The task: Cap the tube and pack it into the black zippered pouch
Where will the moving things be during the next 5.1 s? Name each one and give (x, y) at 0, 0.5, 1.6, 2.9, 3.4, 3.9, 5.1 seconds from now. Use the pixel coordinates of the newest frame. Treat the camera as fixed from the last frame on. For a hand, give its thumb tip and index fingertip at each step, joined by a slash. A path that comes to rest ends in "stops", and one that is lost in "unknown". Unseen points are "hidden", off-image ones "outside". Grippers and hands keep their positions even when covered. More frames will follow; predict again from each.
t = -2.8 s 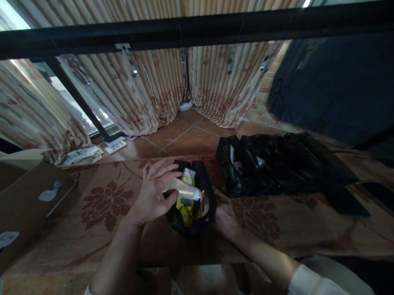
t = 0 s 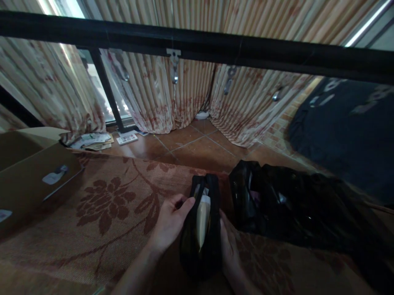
cream tube with white cap: (203, 220) (203, 220) hidden (208, 211) (210, 210) (214, 205) (214, 207)
black zippered pouch: (202, 225) (204, 225) (210, 218) (204, 214) (207, 217) (208, 216) (212, 212)
left hand: (196, 199)/(190, 210) (201, 211)/(197, 220) (209, 211)/(200, 217) (196, 199)/(197, 198) unknown
right hand: (220, 220)/(214, 206) (221, 223)/(223, 223) (227, 210)/(225, 209) (226, 207)/(220, 196) (225, 206)/(216, 193) (226, 205)/(217, 194) (232, 211)/(226, 200)

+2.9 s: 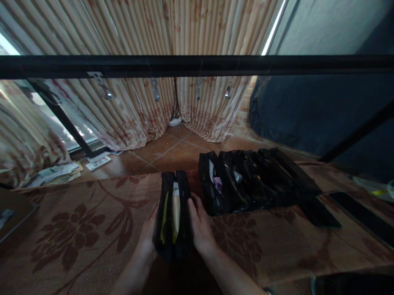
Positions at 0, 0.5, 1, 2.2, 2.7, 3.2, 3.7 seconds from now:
cream tube with white cap: (176, 209) (176, 207) (179, 202) (178, 203) (173, 208) stops
black zippered pouch: (174, 213) (175, 215) (177, 214) (180, 208) stops
right hand: (190, 200)/(188, 193) (188, 200)/(183, 191) (189, 198)/(184, 191) (195, 201)/(192, 194) (195, 252)/(192, 259) (177, 261)/(177, 260) (181, 260)/(180, 259)

